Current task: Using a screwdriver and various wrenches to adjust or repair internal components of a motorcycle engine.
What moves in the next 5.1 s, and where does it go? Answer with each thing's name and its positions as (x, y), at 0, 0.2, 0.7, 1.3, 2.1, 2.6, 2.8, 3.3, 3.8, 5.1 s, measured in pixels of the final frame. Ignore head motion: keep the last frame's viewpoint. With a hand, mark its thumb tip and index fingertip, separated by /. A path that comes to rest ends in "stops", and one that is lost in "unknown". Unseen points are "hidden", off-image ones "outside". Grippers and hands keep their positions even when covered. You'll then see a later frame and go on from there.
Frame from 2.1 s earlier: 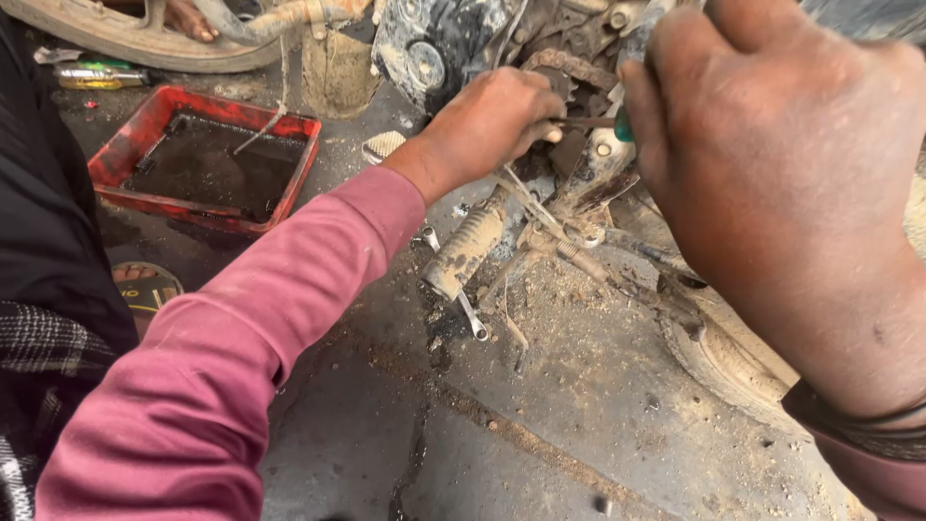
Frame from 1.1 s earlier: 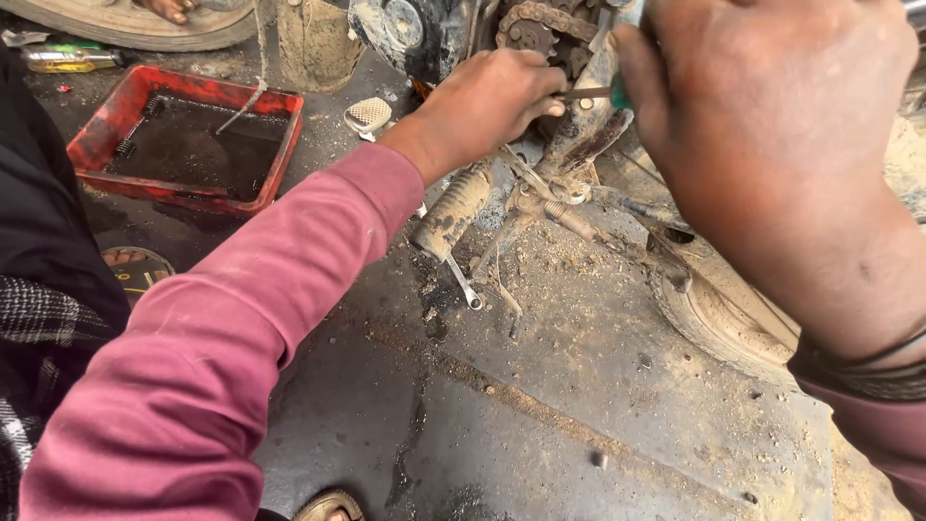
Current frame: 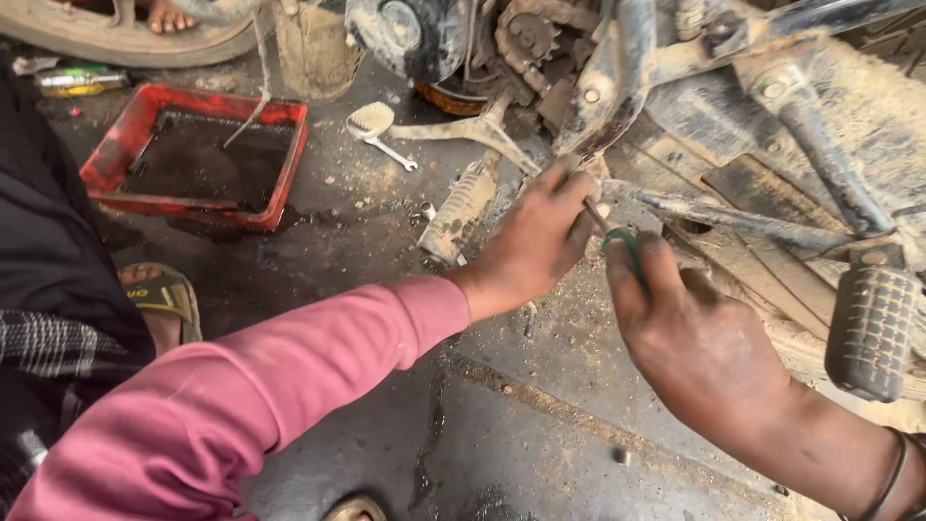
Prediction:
long green-handled screwdriver: (603, 224) (593, 218) (620, 140) (595, 66) (618, 72) hidden hidden hidden (535, 252) (517, 261)
left hand: (584, 216)/(591, 197) (583, 207)/(586, 199) (602, 183)/(613, 90) (578, 85)/(576, 76) (618, 86)/(600, 71) (551, 125)/(562, 108) (533, 126)/(555, 107) (561, 120)/(557, 126) (496, 251)/(548, 223) (494, 228)/(524, 192)
right hand: (669, 297)/(630, 237) (642, 276)/(610, 236) (645, 166)/(647, 141) (703, 4)/(673, 49) unknown

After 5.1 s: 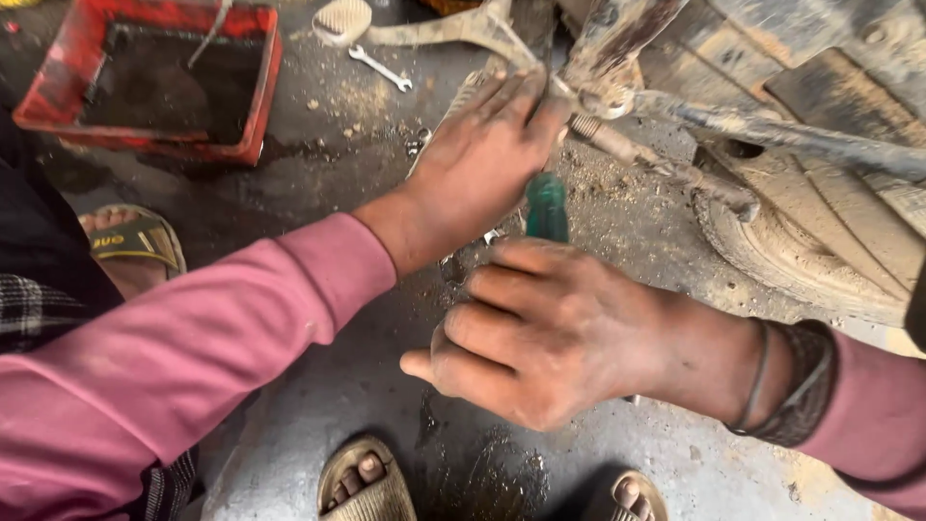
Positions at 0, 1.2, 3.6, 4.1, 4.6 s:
long green-handled screwdriver: (546, 181) (579, 148) hidden outside (696, 100)
left hand: (518, 143)/(556, 93) (550, 137)/(574, 128) outside outside outside/(641, 17)
right hand: (444, 359)/(422, 346) (461, 364)/(515, 352) unknown

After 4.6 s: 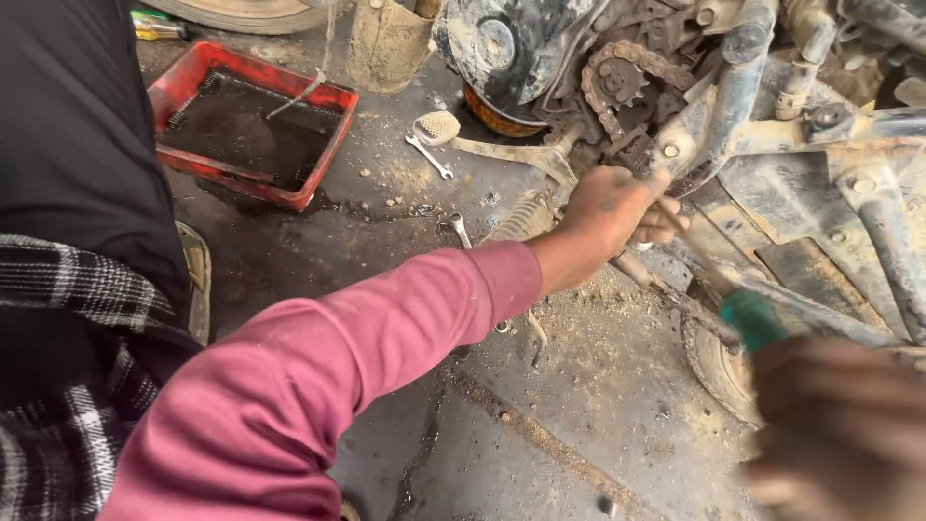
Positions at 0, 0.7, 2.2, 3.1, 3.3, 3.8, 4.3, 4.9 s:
long green-handled screwdriver: (706, 263) (655, 260) (681, 237) (691, 222) (712, 215) (715, 192) (695, 213) (670, 187)
left hand: (660, 173)/(662, 195) (640, 164)/(640, 149) (640, 114)/(637, 109) (648, 124)/(656, 132) (659, 105)/(661, 122) (689, 108)/(681, 100) (663, 131)/(630, 97) (645, 89)/(615, 54)
right hand: (777, 491)/(800, 470) (690, 436)/(624, 374) (731, 432)/(660, 371) (758, 360)/(751, 283) (763, 376)/(778, 290) (753, 327)/(774, 256) (753, 344)/(752, 277) (728, 283)/(702, 228)

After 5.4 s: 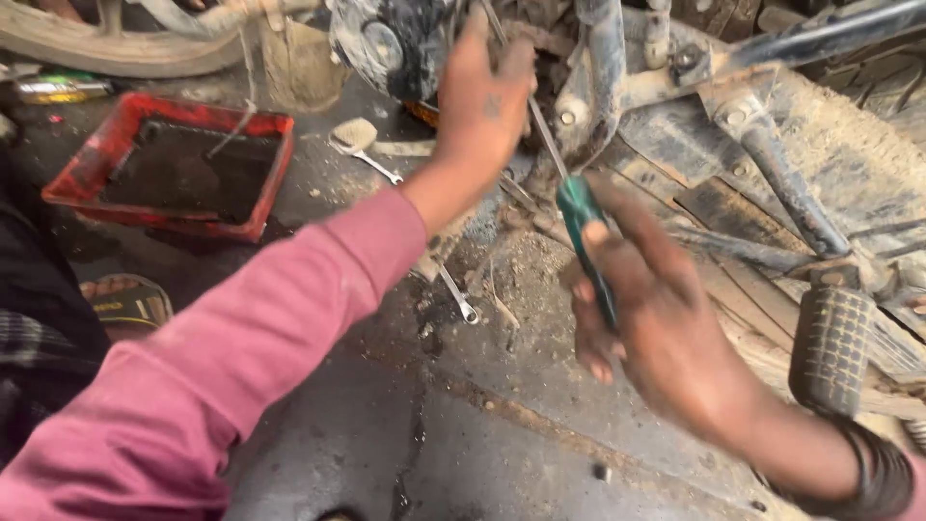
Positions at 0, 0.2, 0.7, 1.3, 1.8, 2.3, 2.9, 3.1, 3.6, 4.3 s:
long green-handled screwdriver: (553, 151) (563, 169) (565, 166) (536, 167) (545, 173) (584, 179) (581, 130) (583, 137) (573, 155) (555, 179)
left hand: (528, 46)/(504, 14) (544, 64)/(522, 27) (540, 60)/(518, 18) (520, 26)/(517, 32) (531, 49)/(523, 28) (561, 71)/(533, 16) (547, 32)/(535, 31) (548, 38)/(527, 16) (534, 33)/(523, 10) (524, 54)/(502, 37)
right hand: (599, 239)/(579, 188) (598, 259)/(590, 202) (590, 264)/(592, 200) (572, 221)/(545, 197) (557, 249)/(545, 204) (605, 274)/(592, 211) (627, 216)/(605, 160) (619, 216)/(605, 156) (622, 232)/(599, 169) (593, 298)/(588, 217)

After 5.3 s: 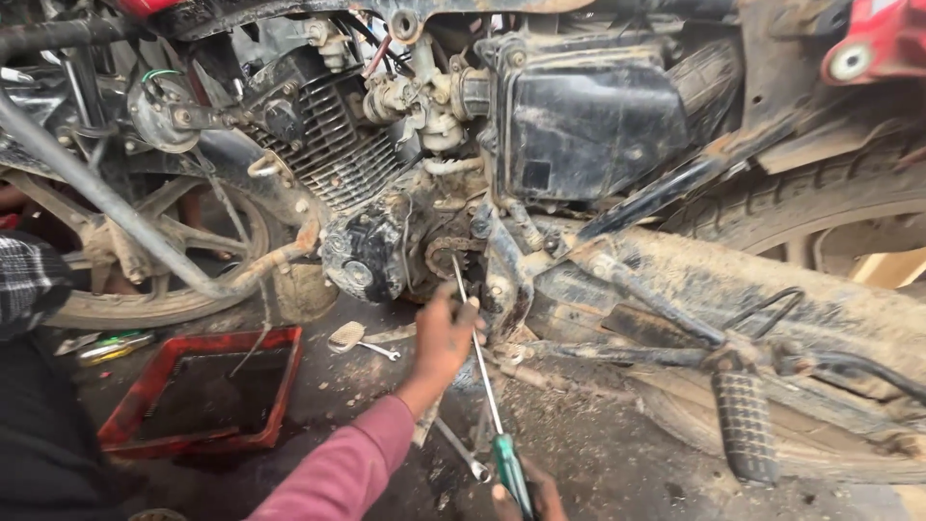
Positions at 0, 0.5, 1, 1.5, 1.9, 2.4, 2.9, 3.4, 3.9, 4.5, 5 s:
long green-handled screwdriver: (489, 394) (482, 372) (473, 355) (459, 365) (461, 364) (469, 359) (470, 355) (476, 359) (481, 345) (471, 356) (472, 348)
left hand: (468, 302)/(465, 285) (473, 297)/(463, 284) (467, 299)/(458, 300) (458, 296)/(455, 298) (459, 296)/(449, 310) (460, 298)/(462, 311) (464, 302)/(469, 318) (465, 305)/(461, 302) (466, 305)/(459, 299) (457, 299)/(453, 289) (454, 311)/(441, 286)
right hand: (499, 483)/(520, 456) (492, 466)/(512, 432) (491, 433)/(496, 405) (488, 418)/(469, 395) (495, 417)/(474, 398) (487, 437)/(489, 404) (489, 431)/(493, 402) (503, 427)/(501, 400) (500, 414)/(505, 382) (497, 431)/(504, 401) (495, 431)/(506, 396)

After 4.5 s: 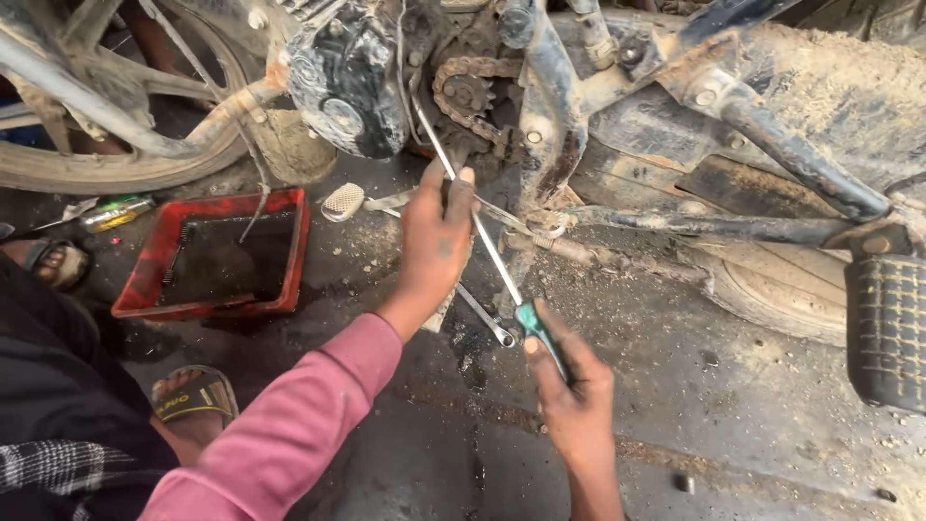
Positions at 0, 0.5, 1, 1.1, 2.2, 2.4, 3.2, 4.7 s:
left hand: (468, 173)/(464, 155) (468, 190)/(447, 152) (467, 185)/(454, 154) (464, 186)/(452, 157) (473, 174)/(459, 160) (467, 171)/(460, 156) (453, 165)/(455, 164) (473, 184)/(460, 207)
right hand: (528, 347)/(539, 308) (528, 338)/(543, 298) (516, 342)/(533, 301) (516, 345)/(532, 305) (535, 345)/(554, 302) (532, 353)/(543, 311) (498, 351)/(511, 311) (557, 323)/(547, 299)

